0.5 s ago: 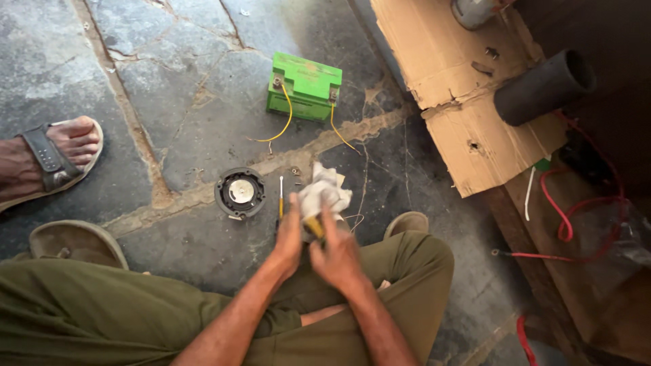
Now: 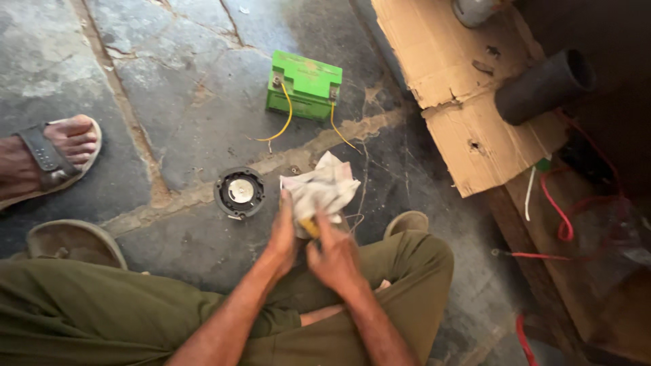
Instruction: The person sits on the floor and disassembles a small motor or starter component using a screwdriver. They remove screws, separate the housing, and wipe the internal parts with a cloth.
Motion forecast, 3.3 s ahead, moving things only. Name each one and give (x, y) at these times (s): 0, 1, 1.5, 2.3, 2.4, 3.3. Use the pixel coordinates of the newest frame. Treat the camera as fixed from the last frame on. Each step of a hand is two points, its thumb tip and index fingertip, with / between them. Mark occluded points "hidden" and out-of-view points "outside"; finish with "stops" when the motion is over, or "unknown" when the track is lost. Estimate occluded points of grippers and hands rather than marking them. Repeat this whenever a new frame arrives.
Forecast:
white cloth rag: (321, 189) (336, 198) (380, 187) stops
round grey perforated cover: hidden (306, 213) (303, 212) (311, 206) (303, 200) (306, 218)
green-handled screwdriver: (310, 229) (366, 217) (399, 211) (386, 227) (383, 231) (337, 282)
right hand: (311, 246)/(319, 200) (352, 216)/(365, 195) (388, 204)/(402, 193) (389, 207)/(369, 198) (380, 216)/(368, 194) (324, 257)/(332, 240)

